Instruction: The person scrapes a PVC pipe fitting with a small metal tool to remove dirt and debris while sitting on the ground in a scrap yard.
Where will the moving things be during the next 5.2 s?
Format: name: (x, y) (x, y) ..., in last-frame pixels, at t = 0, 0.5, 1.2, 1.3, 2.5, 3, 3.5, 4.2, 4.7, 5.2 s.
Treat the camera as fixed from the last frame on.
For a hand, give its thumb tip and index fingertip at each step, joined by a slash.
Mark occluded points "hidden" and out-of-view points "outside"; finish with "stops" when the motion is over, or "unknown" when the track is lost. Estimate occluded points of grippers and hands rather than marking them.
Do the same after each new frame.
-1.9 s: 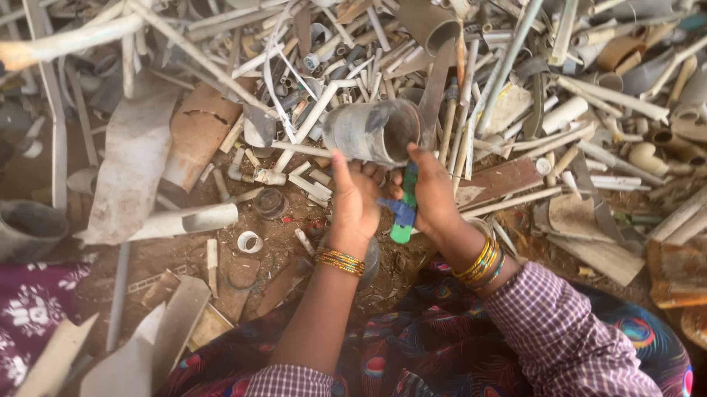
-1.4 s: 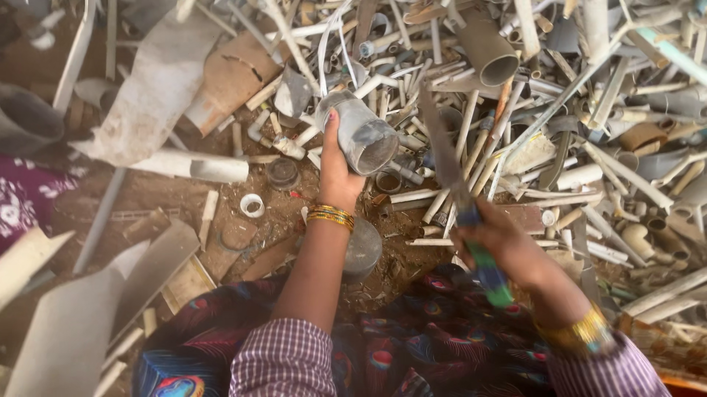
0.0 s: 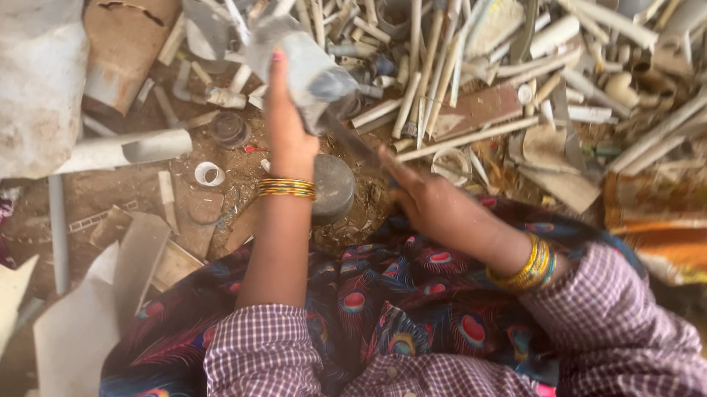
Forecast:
grey PVC pipe fitting: (298, 68) (315, 68) (314, 71) (317, 67) (294, 72) (272, 72) (276, 76) (320, 83) (332, 94) (315, 87)
knife with green and blue handle: (378, 165) (393, 155) (380, 175) (377, 174) (377, 176) (371, 185) (366, 186) (390, 145) (377, 173) (377, 183)
left hand: (280, 55)/(298, 49) (292, 57)/(306, 49) (279, 65)/(306, 48) (284, 62)/(310, 46) (250, 58)/(280, 46) (224, 63)/(249, 48) (239, 60)/(253, 52) (292, 60)/(312, 65) (301, 62)/(322, 64) (285, 58)/(306, 63)
right hand: (399, 194)/(386, 138) (399, 192)/(391, 132) (380, 195)/(373, 143) (382, 195)/(376, 140) (383, 198)/(368, 143) (396, 216)/(376, 165) (390, 215)/(374, 164) (399, 200)/(388, 149) (386, 202)/(378, 149) (385, 212)/(368, 159)

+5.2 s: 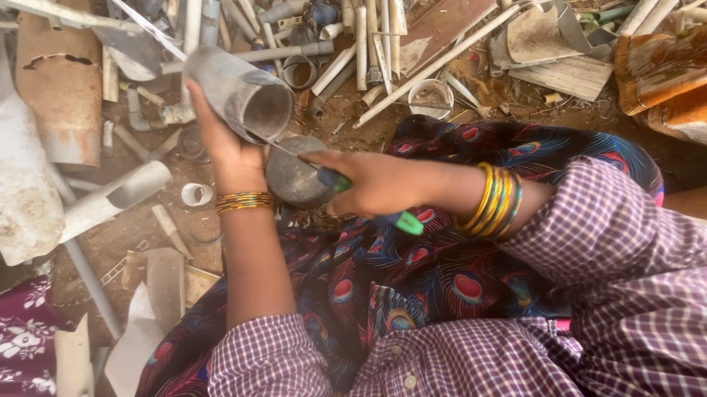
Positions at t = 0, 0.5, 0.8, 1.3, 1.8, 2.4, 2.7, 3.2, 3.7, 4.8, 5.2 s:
grey PVC pipe fitting: (239, 94) (228, 68) (225, 67) (233, 67) (224, 77) (223, 80) (214, 79) (213, 83) (228, 81) (238, 74) (255, 75)
knife with green and blue handle: (326, 176) (331, 157) (330, 125) (319, 162) (320, 126) (345, 138) (340, 137) (340, 145) (323, 162) (322, 151) (339, 121)
left hand: (186, 83)/(223, 71) (209, 107)/(225, 71) (211, 88)/(238, 58) (212, 83)/(236, 62) (202, 87)/(237, 70) (203, 78)/(237, 73) (199, 82)/(223, 75) (194, 80)/(224, 77) (206, 79)/(236, 78) (210, 81)/(243, 67) (237, 78)/(258, 67)
right hand: (342, 206)/(311, 153) (338, 157)/(305, 148) (348, 168)/(333, 121) (327, 172)/(305, 133) (345, 161)/(323, 116) (364, 151)/(335, 111) (354, 161)/(328, 117) (383, 153)/(343, 128) (362, 170)/(331, 126) (354, 172)/(332, 140) (363, 161)/(335, 111)

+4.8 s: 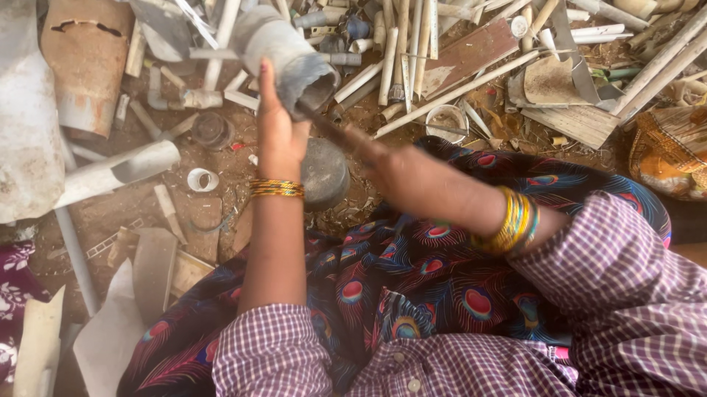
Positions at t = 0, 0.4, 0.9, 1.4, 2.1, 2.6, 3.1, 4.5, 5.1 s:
grey PVC pipe fitting: (285, 61) (301, 65) (302, 64) (314, 70) (312, 75) (307, 72) (294, 75) (283, 78) (278, 85)
knife with green and blue handle: (353, 147) (375, 122) (366, 138) (392, 130) (373, 142) (375, 122) (366, 148) (371, 135) (370, 137)
left hand: (261, 61)/(289, 55) (287, 63)/(302, 59) (295, 66)/(313, 75) (306, 73)/(319, 76) (296, 70)/(304, 74) (294, 70)/(310, 77) (284, 69)/(300, 73) (265, 77)/(284, 73) (269, 78)/(282, 83)
right hand: (379, 172)/(365, 138) (390, 163)/(373, 111) (380, 168)/(359, 120) (397, 157)/(379, 118) (378, 157)/(362, 113) (383, 159)/(371, 110) (376, 165)/(362, 120) (394, 169)/(372, 126) (405, 169)/(374, 126)

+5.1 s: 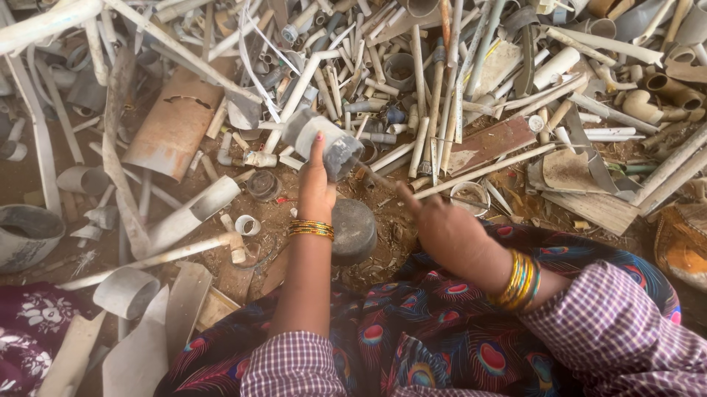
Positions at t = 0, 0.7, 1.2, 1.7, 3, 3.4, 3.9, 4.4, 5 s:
grey PVC pipe fitting: (323, 142) (332, 143) (330, 139) (332, 138) (337, 139) (341, 145) (332, 141) (324, 138) (319, 136)
knife with green and blue handle: (400, 192) (390, 210) (393, 189) (392, 211) (384, 193) (368, 211) (360, 199) (366, 192) (353, 204)
left hand: (317, 137)/(325, 141) (320, 137)/(327, 137) (317, 134)/(329, 135) (317, 134)/(329, 134) (322, 136)/(335, 137) (323, 138)/(337, 141) (314, 134)/(326, 136) (307, 132)/(320, 131) (300, 129)/(314, 130)
right hand: (429, 223)/(404, 183) (413, 233)/(397, 206) (418, 225)/(400, 191) (421, 233)/(392, 197) (411, 236)/(387, 196) (396, 233)/(375, 188) (384, 227)/(363, 182) (385, 231)/(363, 183) (387, 231)/(359, 185)

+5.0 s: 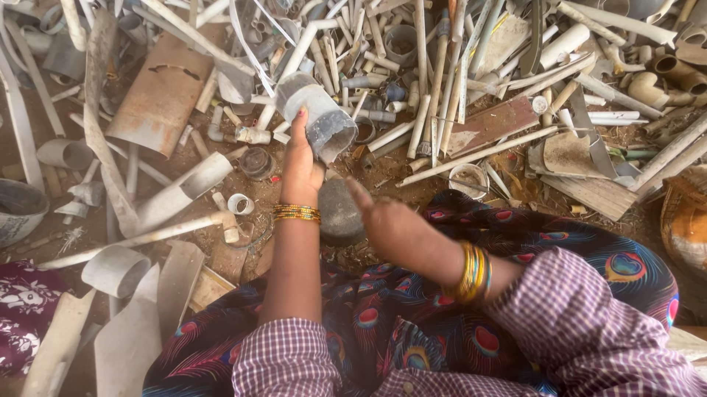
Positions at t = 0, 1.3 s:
grey PVC pipe fitting: (316, 116) (283, 106)
knife with green and blue handle: (351, 187) (372, 173)
left hand: (297, 108)/(311, 110) (308, 117)/(261, 107)
right hand: (386, 216)/(358, 168) (374, 192)/(373, 175)

